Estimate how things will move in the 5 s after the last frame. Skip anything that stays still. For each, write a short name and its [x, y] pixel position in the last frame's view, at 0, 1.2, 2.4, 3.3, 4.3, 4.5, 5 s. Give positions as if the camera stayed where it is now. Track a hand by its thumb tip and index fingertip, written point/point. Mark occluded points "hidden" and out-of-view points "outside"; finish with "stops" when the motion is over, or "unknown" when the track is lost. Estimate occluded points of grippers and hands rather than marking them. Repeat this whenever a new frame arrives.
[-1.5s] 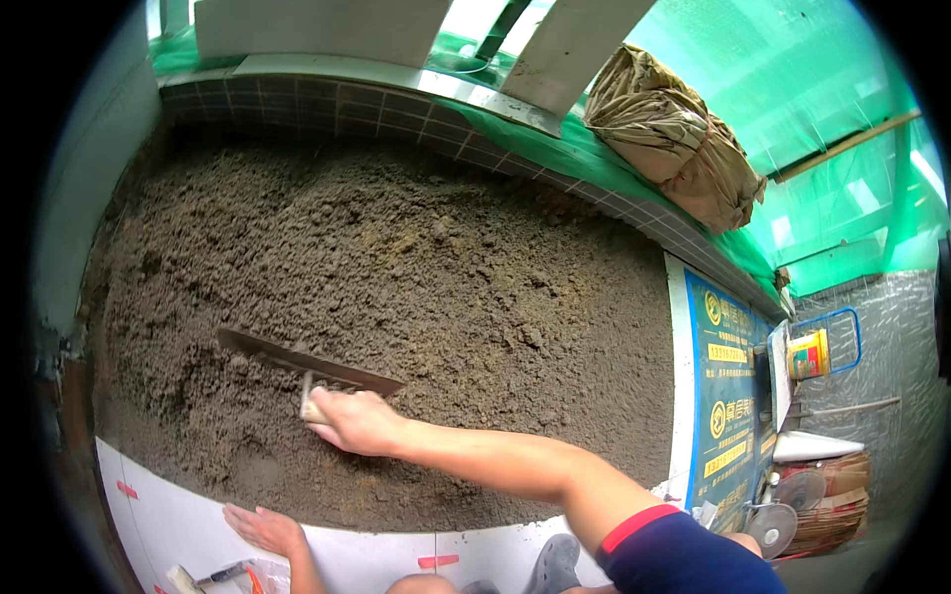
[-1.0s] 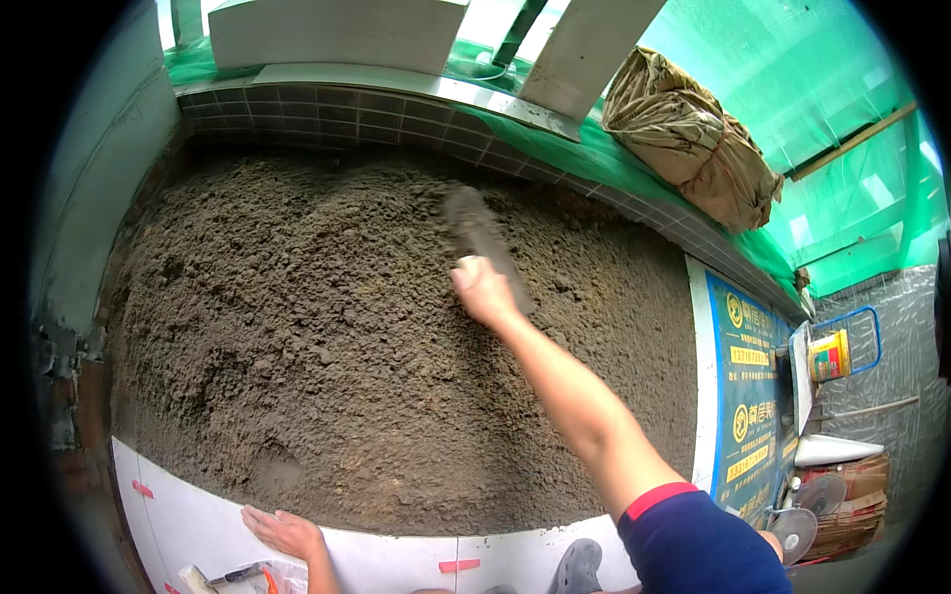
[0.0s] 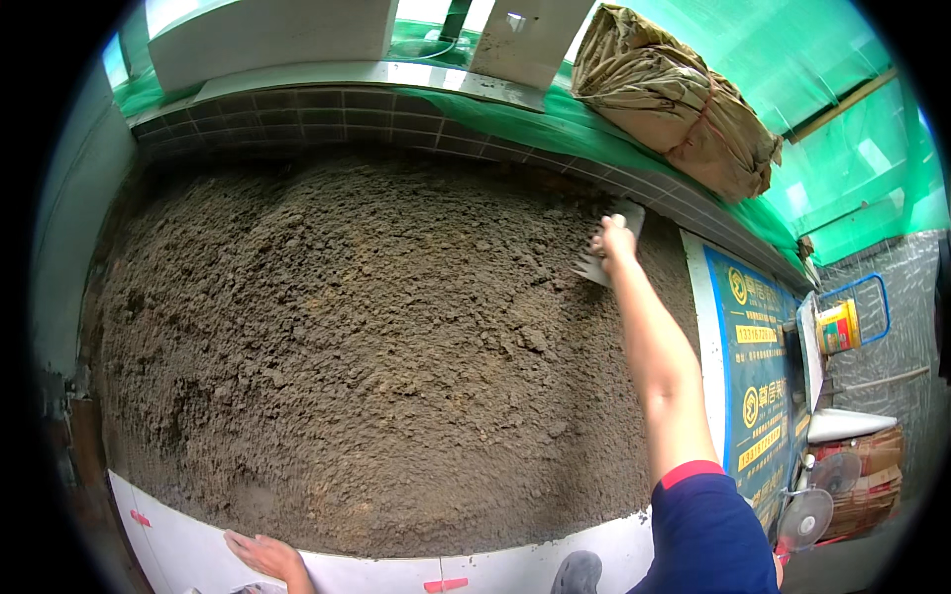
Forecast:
notched steel trowel with pale handle: [612, 242] [460, 208] [239, 295] [347, 444] [210, 384] [315, 468] [271, 461]
left hand: [250, 540]/[223, 534] [256, 538]/[227, 535] [270, 534]/[228, 528] unknown
right hand: [599, 214]/[595, 227] [448, 205]/[467, 209] [252, 356]/[262, 335] [372, 487]/[356, 461] [249, 431]/[253, 411] [334, 510]/[333, 490] [318, 501]/[312, 483]

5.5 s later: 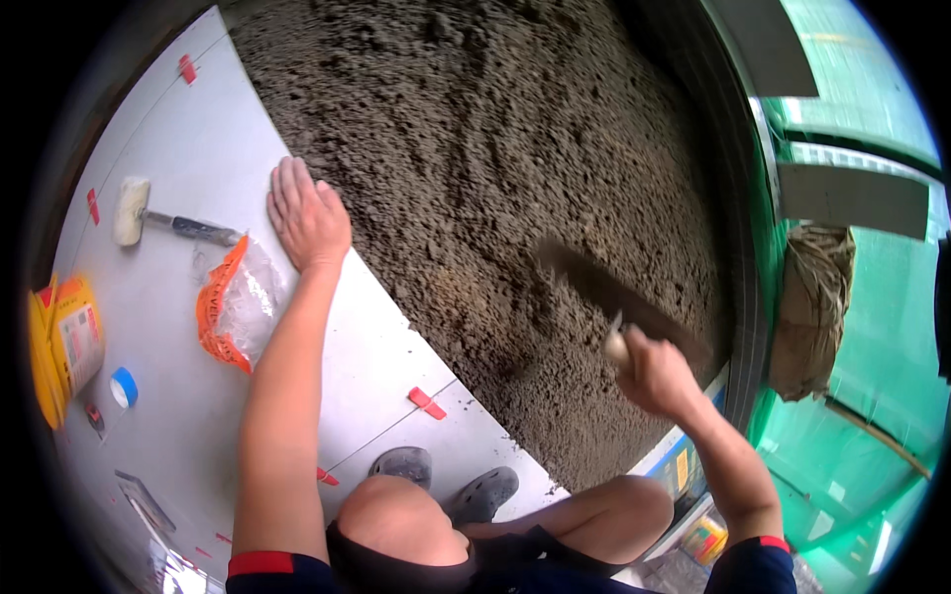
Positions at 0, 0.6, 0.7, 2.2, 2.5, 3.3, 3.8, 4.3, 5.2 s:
notched steel trowel with pale handle: [620, 309] [612, 341] [603, 342] [677, 390] [665, 377] [544, 381] [508, 367] [542, 390] [436, 106]
left hand: [319, 183]/[294, 158] [320, 206]/[304, 179] [312, 220]/[298, 194] [271, 245]/[231, 234] [229, 222]/[216, 204] [317, 372]/[288, 335] [273, 393]/[242, 367] [263, 415]/[241, 394] [172, 331]/[167, 302]
right hand: [622, 365]/[625, 345] [598, 406]/[607, 393] [563, 399]/[572, 385] [683, 384]/[672, 385] [678, 384]/[659, 389] [554, 416]/[554, 395] [535, 393]/[541, 395] [576, 414]/[567, 400] [463, 151]/[467, 138]

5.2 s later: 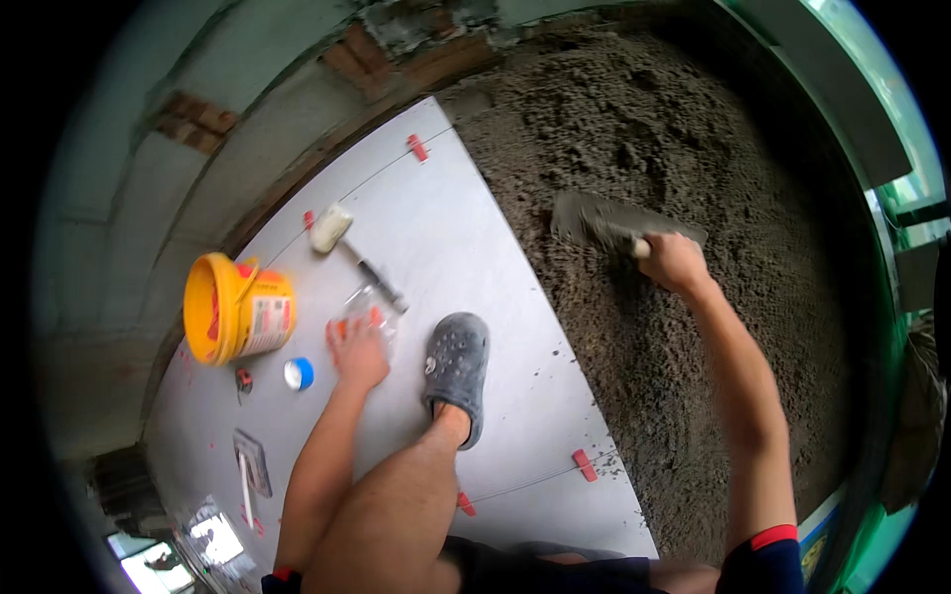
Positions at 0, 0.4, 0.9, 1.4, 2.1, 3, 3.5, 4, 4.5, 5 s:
notched steel trowel with pale handle: [627, 226] [683, 271] [656, 286] [660, 294] [560, 92] [562, 219] [577, 116] [636, 73] [655, 104] [725, 115]
left hand: [376, 352]/[376, 329] [416, 222]/[407, 193] [443, 214]/[434, 180] [421, 199]/[434, 167] [422, 203]/[434, 168] [432, 199]/[440, 167] [447, 178]/[453, 147] [440, 175]/[447, 148] [439, 177]/[445, 150] [432, 169]/[440, 143]
right hand: [647, 265]/[650, 254] [686, 321]/[698, 311] [624, 321]/[642, 314] [621, 336]/[638, 329] [527, 118]/[546, 115] [539, 236]/[551, 229] [555, 140]/[575, 141] [618, 92]/[635, 90] [638, 113]/[659, 121] [699, 116]/[713, 129]

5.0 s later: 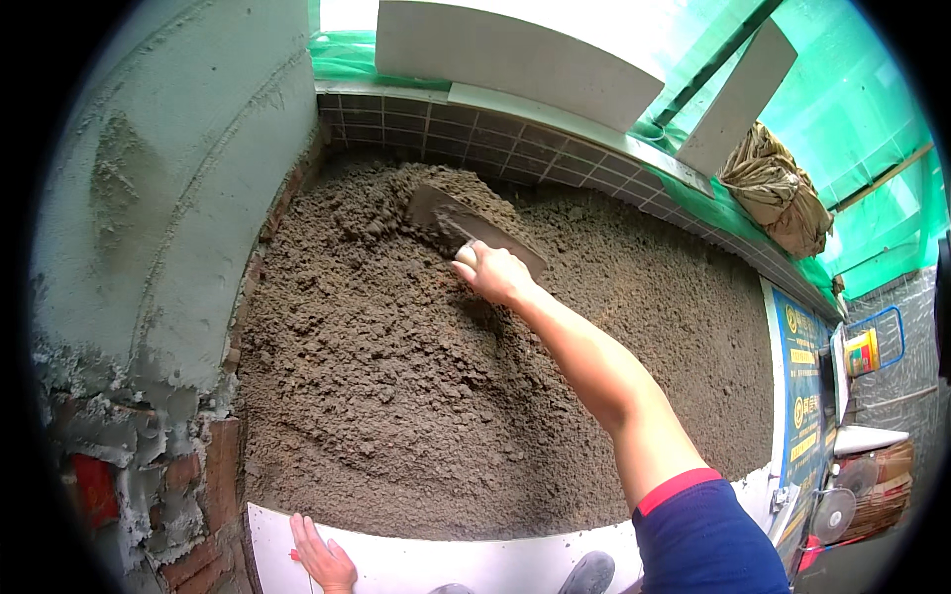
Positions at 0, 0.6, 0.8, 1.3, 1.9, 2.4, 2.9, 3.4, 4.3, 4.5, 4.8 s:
notched steel trowel with pale handle: [474, 233] [628, 255] [549, 226] [428, 282] [418, 329] [368, 370] [415, 290] [432, 248] [386, 204] [392, 239] [394, 235]
right hand: [455, 265]/[472, 257] [595, 264]/[601, 258] [516, 240]/[519, 230] [421, 311]/[424, 298] [414, 360]/[421, 361] [359, 403]/[362, 401] [409, 326]/[407, 327] [428, 279]/[433, 272] [382, 261]/[385, 240] [398, 278]/[401, 258] [405, 265]/[408, 254]

